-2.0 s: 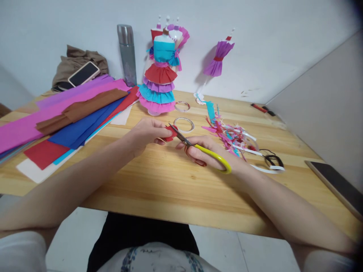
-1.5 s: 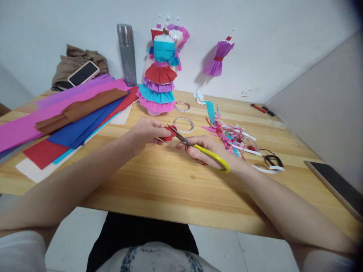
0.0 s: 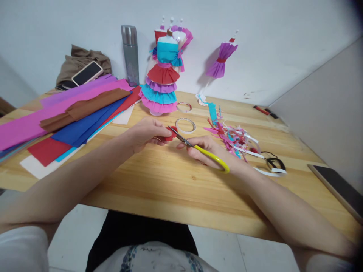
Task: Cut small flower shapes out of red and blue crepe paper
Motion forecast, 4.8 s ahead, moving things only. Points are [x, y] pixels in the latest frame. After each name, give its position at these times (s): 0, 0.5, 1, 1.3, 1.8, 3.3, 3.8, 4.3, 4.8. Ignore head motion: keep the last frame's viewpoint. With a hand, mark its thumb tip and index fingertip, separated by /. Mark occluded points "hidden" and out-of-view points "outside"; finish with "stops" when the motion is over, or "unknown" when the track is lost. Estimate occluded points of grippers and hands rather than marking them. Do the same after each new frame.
small piece of red crepe paper: [171, 134] [171, 131] stops
left hand: [174, 136]/[171, 138] [178, 132]/[172, 135] [175, 132]/[171, 136] [173, 132]/[170, 137] [174, 132]/[170, 138] [176, 131]/[171, 135] [176, 127]/[172, 133] stops
right hand: [184, 150]/[185, 158] [184, 148]/[180, 154] [184, 146]/[184, 155] [186, 146]/[177, 151] [187, 147]/[177, 152] [187, 145]/[177, 150] [186, 147]/[176, 152] [186, 145]/[176, 150] [186, 146]/[177, 153]

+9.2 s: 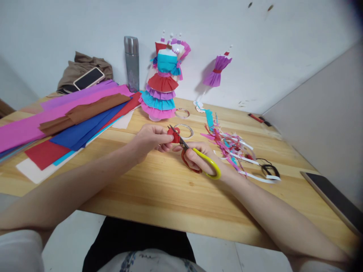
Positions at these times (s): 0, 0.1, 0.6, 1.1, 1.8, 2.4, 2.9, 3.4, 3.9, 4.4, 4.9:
left hand: [176, 139]/[171, 144] [175, 138]/[170, 143] [175, 139]/[170, 143] [172, 129]/[173, 134] [176, 135]/[167, 139] [175, 138]/[169, 143] [175, 138]/[170, 142] [175, 138]/[169, 142] [175, 137]/[169, 143] [179, 135]/[174, 140] [176, 138]/[171, 141]

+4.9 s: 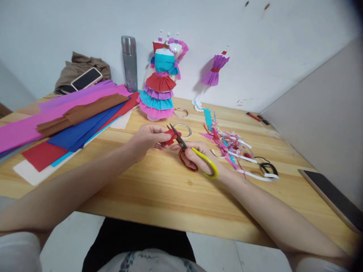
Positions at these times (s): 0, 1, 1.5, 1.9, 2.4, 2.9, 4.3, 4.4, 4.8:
small piece of red crepe paper: [171, 138] [169, 136] [168, 137] [169, 138] [168, 138] [167, 138] [164, 141] stops
left hand: [174, 137]/[169, 141] [172, 134]/[166, 139] [172, 136]/[168, 140] [171, 138]/[169, 141] [172, 137]/[168, 140] [171, 137]/[166, 141] [166, 141]/[164, 144] stops
right hand: [184, 150]/[170, 154] [184, 149]/[170, 154] [181, 152]/[169, 153] [181, 151]/[170, 155] [183, 151]/[171, 155] [182, 152]/[170, 156] [181, 155]/[173, 161] stops

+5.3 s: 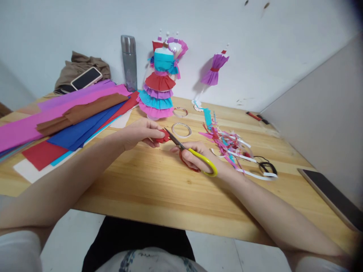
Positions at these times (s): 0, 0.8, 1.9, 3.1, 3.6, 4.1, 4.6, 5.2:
small piece of red crepe paper: [163, 137] [165, 129] [166, 132] [167, 131] [167, 132] [167, 132] [167, 132] [166, 135]

